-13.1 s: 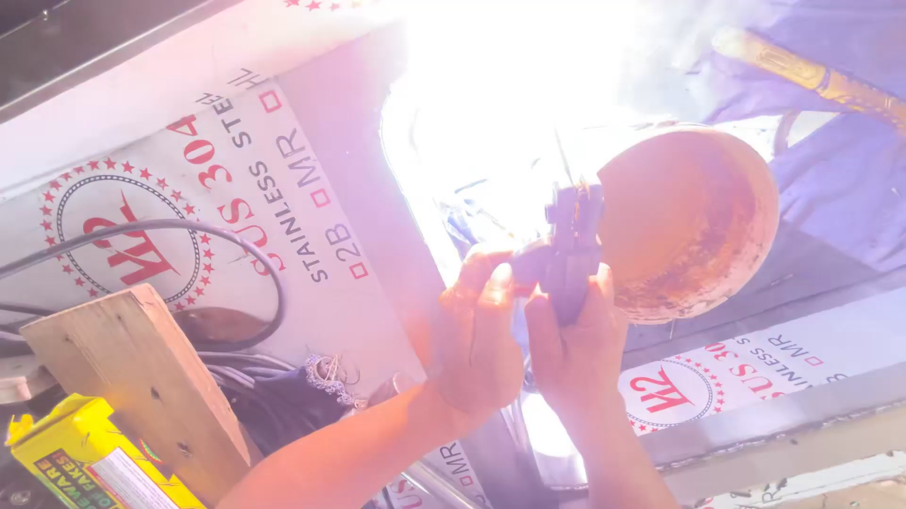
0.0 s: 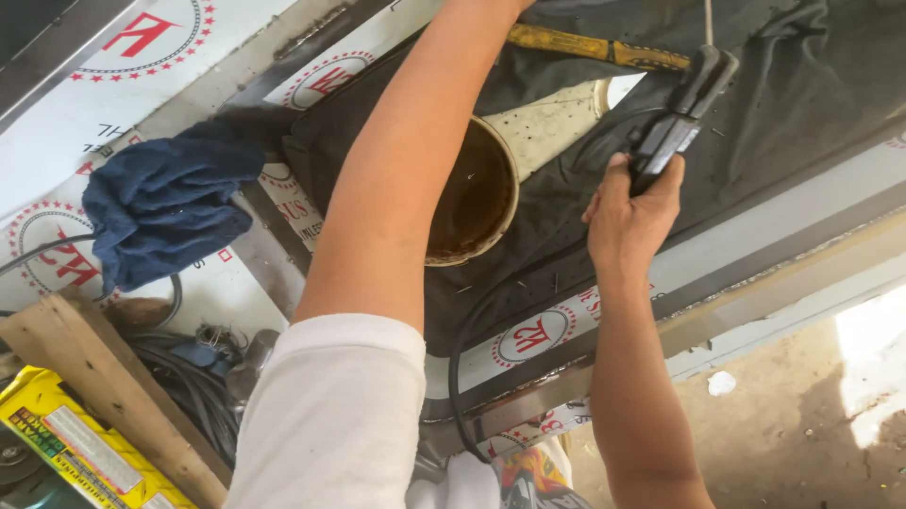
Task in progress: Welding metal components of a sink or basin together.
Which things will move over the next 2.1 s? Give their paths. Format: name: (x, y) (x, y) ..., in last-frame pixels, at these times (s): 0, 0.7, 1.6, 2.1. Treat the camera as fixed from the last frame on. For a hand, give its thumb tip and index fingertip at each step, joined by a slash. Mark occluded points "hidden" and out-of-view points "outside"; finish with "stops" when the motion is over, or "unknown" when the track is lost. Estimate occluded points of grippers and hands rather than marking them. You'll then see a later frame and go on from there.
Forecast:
black electrode holder with welding rod: (677, 124) (649, 117) (635, 118) (602, 139)
wet dark blue rag: hidden hidden (357, 166) (448, 186)
right hand: (622, 152)/(634, 164) (605, 141)/(613, 147) (592, 148)/(600, 155) (558, 176)/(568, 177)

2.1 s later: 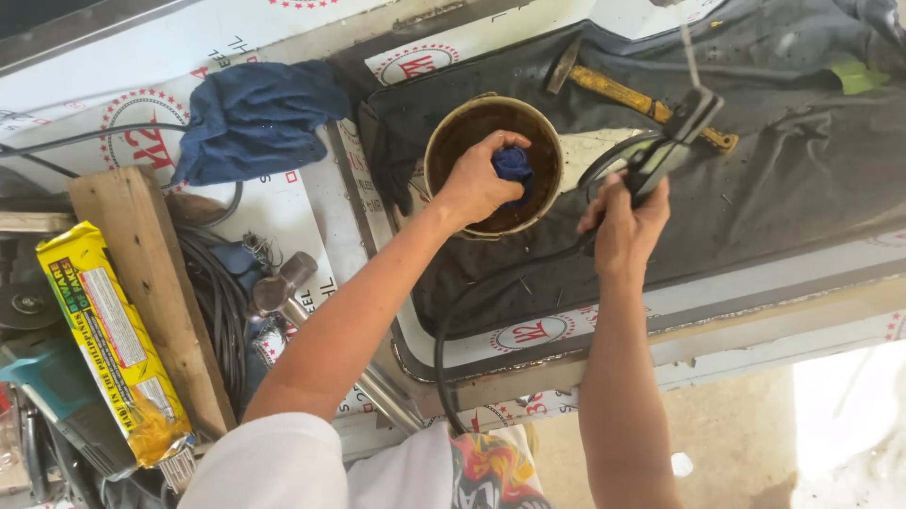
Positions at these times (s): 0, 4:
black electrode holder with welding rod: (662, 153) (648, 131)
right hand: (616, 175)/(624, 179) (606, 149)/(609, 146)

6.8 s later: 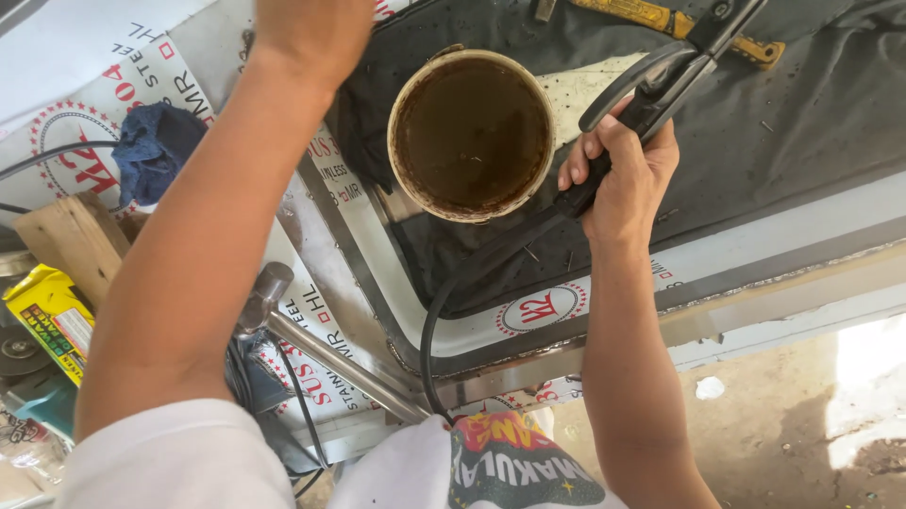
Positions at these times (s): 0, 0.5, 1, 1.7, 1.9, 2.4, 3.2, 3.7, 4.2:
black electrode holder with welding rod: (672, 85) (671, 91) (668, 98) (559, 104) (546, 101) stops
right hand: (612, 120)/(617, 114) (609, 122)/(616, 117) (612, 149)/(628, 110) (529, 154)/(552, 137) (517, 147)/(544, 128) (512, 148)/(538, 128) stops

